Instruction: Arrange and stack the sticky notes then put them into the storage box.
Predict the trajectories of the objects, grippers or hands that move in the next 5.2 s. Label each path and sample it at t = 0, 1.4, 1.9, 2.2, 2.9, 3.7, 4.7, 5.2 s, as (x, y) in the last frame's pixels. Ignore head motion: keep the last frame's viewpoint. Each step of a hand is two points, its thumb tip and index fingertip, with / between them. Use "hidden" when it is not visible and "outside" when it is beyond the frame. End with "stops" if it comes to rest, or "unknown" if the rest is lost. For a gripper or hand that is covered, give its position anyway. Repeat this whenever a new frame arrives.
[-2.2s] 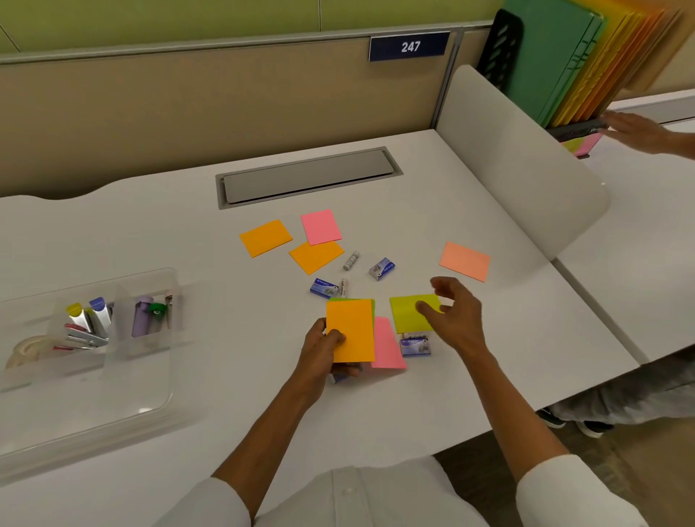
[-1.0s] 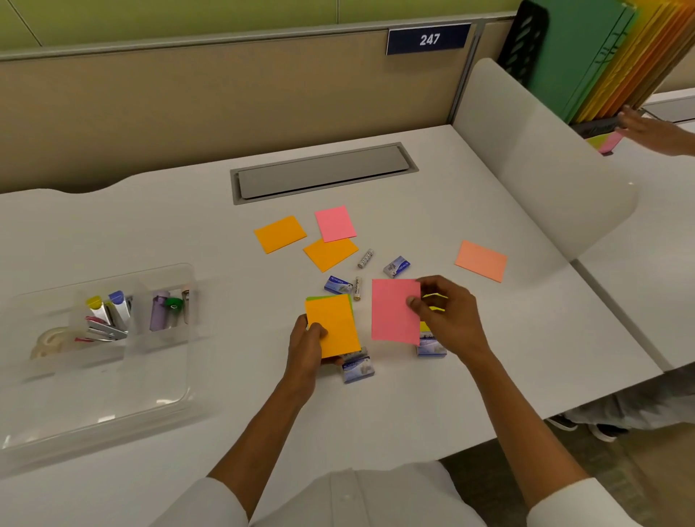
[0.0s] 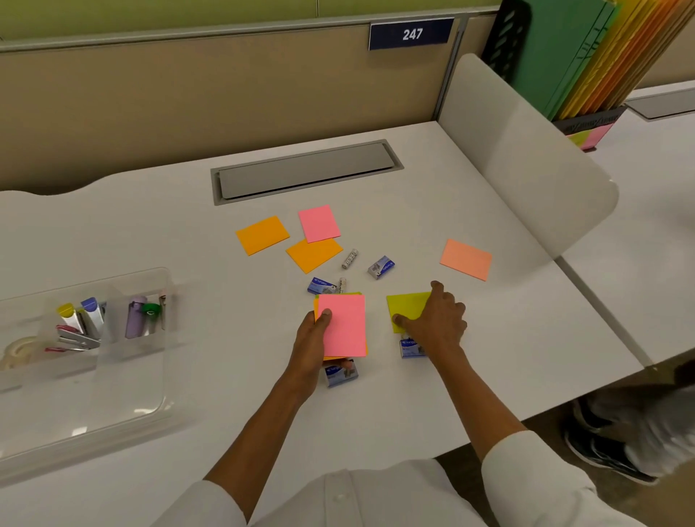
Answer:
stack of sticky notes: (340, 328) (349, 321) (364, 310) (371, 309) (348, 309) (298, 298) (273, 279) (254, 302)
yellow-green sticky note: (409, 311) (357, 311) (386, 294) (402, 293) (377, 299) hidden hidden hidden
salmon sticky note: (466, 260) (466, 260) (445, 271) (428, 291) (424, 273) (297, 292) (270, 271) (250, 297)
left hand: (327, 313)/(331, 313) (340, 308)/(340, 303) (355, 295)/(351, 293) (358, 292)/(357, 292) (337, 297)/(334, 294) (288, 288)/(287, 285) (239, 264)/(264, 270) (230, 288)/(245, 293)
right hand: (394, 319)/(434, 288) (430, 264)/(441, 253) (424, 299)/(440, 286) (421, 308)/(440, 284) (440, 255)/(446, 243) (322, 245)/(329, 240) (324, 219)/(329, 217) (331, 242)/(328, 241)

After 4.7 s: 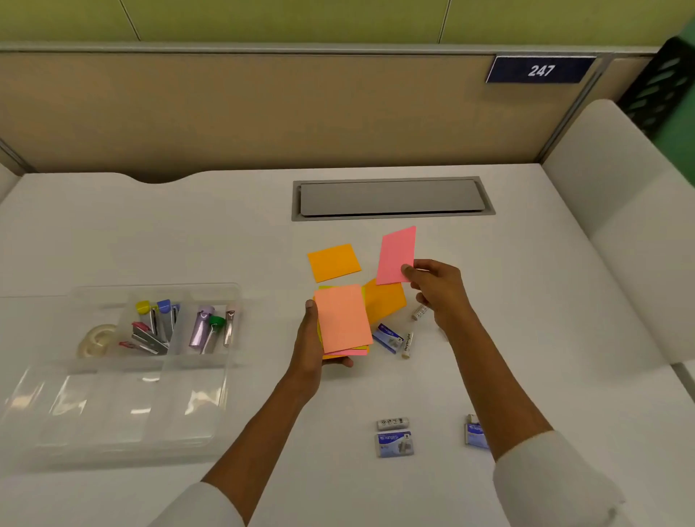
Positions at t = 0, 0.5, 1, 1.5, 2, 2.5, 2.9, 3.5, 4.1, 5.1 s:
stack of sticky notes: (342, 323) (321, 341) (325, 346) (311, 347) (306, 347) (309, 355) (321, 359) (309, 336) (303, 335) (295, 364)
salmon sticky note: (343, 318) (320, 346) hidden hidden hidden hidden hidden hidden hidden hidden
pink sticky note: (396, 255) (399, 287) (330, 347) (308, 351) (305, 348) (302, 360) hidden hidden hidden hidden
orange sticky note: (382, 300) (382, 300) (382, 300) (365, 333) (365, 326) (347, 336) (322, 353) (309, 333) (302, 332) hidden
orange sticky note: (333, 262) (333, 262) (333, 262) (333, 262) (333, 262) (333, 262) (333, 262) (332, 262) (336, 252) (289, 365)
left hand: (313, 303)/(333, 308) (300, 329)/(311, 332) (301, 334)/(315, 333) (296, 345)/(299, 338) (289, 342)/(294, 338) (269, 342)/(302, 344) (307, 353)/(307, 346) (287, 319)/(294, 321) (272, 317)/(282, 320) (266, 359)/(274, 350)
right hand: (407, 268)/(411, 265) (418, 305)/(412, 301) (350, 359)/(355, 351) (367, 333)/(385, 324) (374, 324)/(385, 308) (352, 308)/(350, 302) (315, 320)/(321, 309) (324, 275)/(354, 259) (345, 261)/(361, 243) (277, 403)/(299, 320)

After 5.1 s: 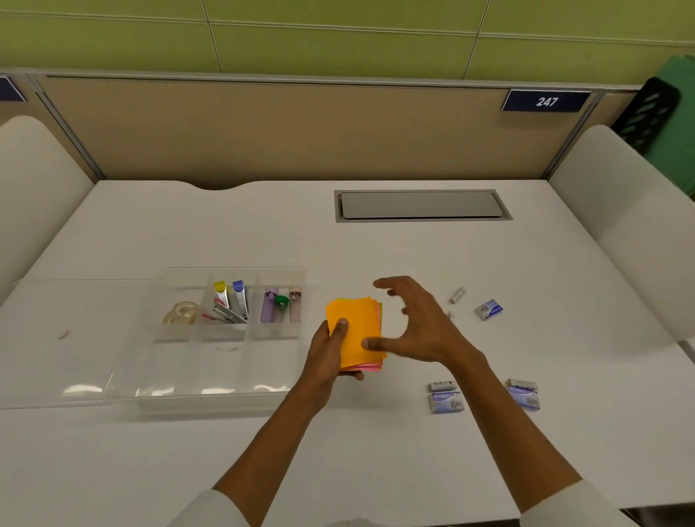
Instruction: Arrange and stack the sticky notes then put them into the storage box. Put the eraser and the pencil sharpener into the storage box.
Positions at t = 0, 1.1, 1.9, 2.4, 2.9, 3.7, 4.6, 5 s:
stack of sticky notes: (355, 335) (315, 366) (238, 372) (168, 350) (167, 366) stops
left hand: (343, 320)/(342, 318) (295, 360)/(337, 342) (180, 365)/(242, 364) (126, 433)/(90, 356) (133, 431)/(105, 351) (269, 418)/(248, 338) (423, 412)/(422, 377) (440, 396)/(432, 361)
right hand: (364, 345)/(374, 284) (303, 430)/(299, 322) (216, 431)/(199, 326) (136, 398)/(136, 315) (130, 403)/(143, 320) (267, 389)/(286, 340) (429, 384)/(461, 370) (424, 385)/(442, 365)

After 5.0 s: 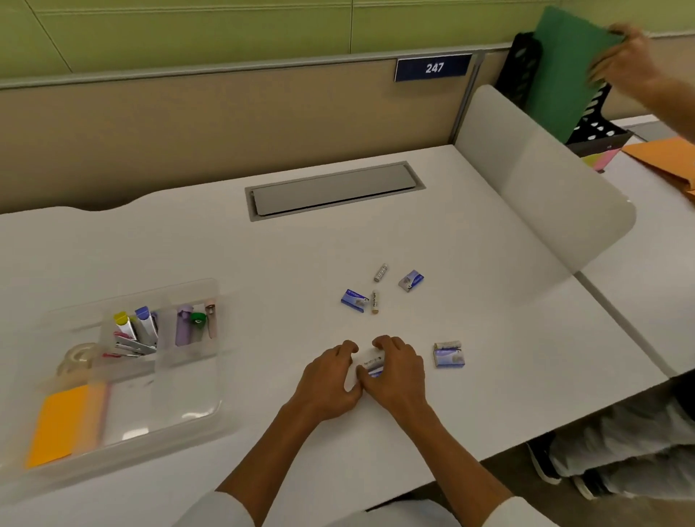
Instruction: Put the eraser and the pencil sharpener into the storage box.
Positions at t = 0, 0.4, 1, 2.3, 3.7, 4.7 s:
small white eraser: (370, 359) (381, 335) (349, 317) (339, 327) (332, 367) (340, 357)
small white eraser: (375, 301) (375, 301) (375, 301) (345, 327) (338, 363) (346, 355)
small white eraser: (380, 273) (380, 273) (380, 273) (381, 272) hidden (354, 352)
small white eraser: (447, 346) (447, 346) (447, 346) (447, 346) hidden (414, 319)
left hand: (369, 376)/(358, 344) (392, 337)/(388, 319) (361, 308)/(350, 321) (343, 319)/(352, 316) (341, 366)/(348, 352) (341, 338)/(367, 341)
right hand: (358, 368)/(373, 344) (379, 329)/(389, 312) (376, 316)/(384, 289) (373, 282)/(381, 257) (396, 342)/(399, 319) (394, 335)/(404, 304)

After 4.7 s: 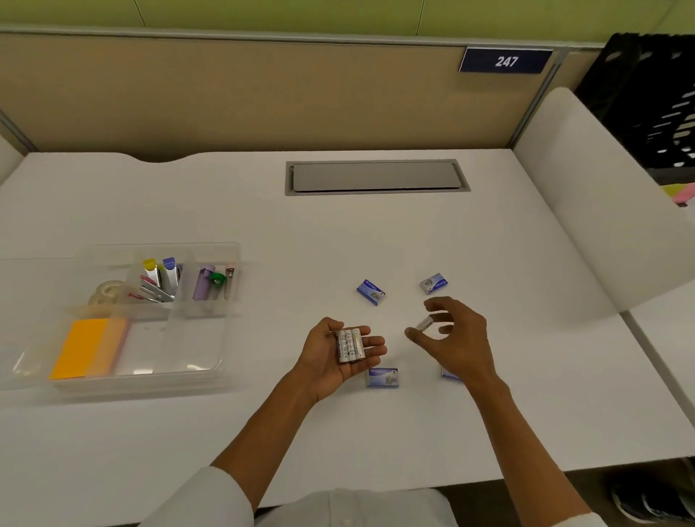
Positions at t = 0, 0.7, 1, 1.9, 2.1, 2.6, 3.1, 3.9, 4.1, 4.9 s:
small white eraser: (425, 324) (295, 354) (272, 352) hidden hidden hidden hidden hidden hidden hidden
blue pencil sharpener box: (382, 378) (382, 378) (382, 378) (382, 378) (382, 378) (382, 378) (382, 378) (410, 347) (422, 339) (444, 319)
blue pencil sharpener box: (371, 291) (371, 291) (371, 291) (371, 291) (371, 291) (371, 291) (371, 291) (371, 291) (371, 291) (419, 279)
left hand: (346, 326)/(372, 335) (263, 308)/(316, 331) (230, 309)/(289, 327) (143, 380)/(100, 345) (143, 380)/(102, 345) (198, 375)/(162, 324) (359, 380)/(343, 322) (415, 367)/(407, 339) (401, 351)/(397, 309) (422, 282)/(420, 271)
right hand: (401, 335)/(418, 306) (288, 371)/(273, 344) (259, 368)/(251, 349) (127, 368)/(121, 348) (122, 369)/(124, 345) (182, 363)/(186, 336) (356, 353)/(362, 330) (416, 344)/(416, 331) (427, 335)/(429, 322) (459, 310)/(449, 305)

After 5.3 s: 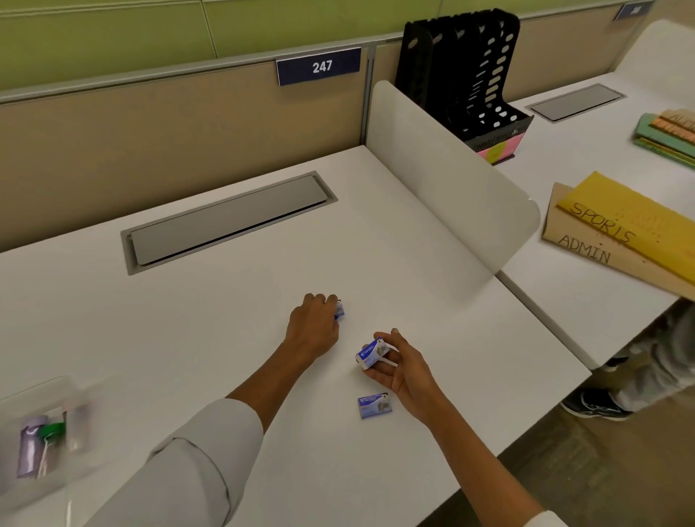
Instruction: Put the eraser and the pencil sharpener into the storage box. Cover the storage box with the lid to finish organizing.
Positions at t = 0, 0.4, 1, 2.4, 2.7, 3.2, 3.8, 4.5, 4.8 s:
blue pencil sharpener box: (372, 353) (382, 360) (422, 364) (125, 483) outside outside hidden hidden hidden
blue pencil sharpener box: (336, 311) (338, 322) (384, 414) outside outside hidden hidden hidden hidden
blue pencil sharpener box: (340, 312) (340, 325) (384, 416) (56, 523) outside hidden hidden hidden hidden
blue pencil sharpener box: (375, 405) (375, 405) (383, 417) (65, 518) outside hidden hidden hidden hidden
left hand: (333, 313)/(332, 300) (333, 325)/(338, 309) (379, 420)/(388, 402) outside/(43, 507) outside outside outside outside outside
right hand: (391, 332)/(372, 340) (399, 339)/(381, 347) (438, 344)/(421, 351) (140, 436)/(130, 457) (17, 500)/outside outside outside outside outside

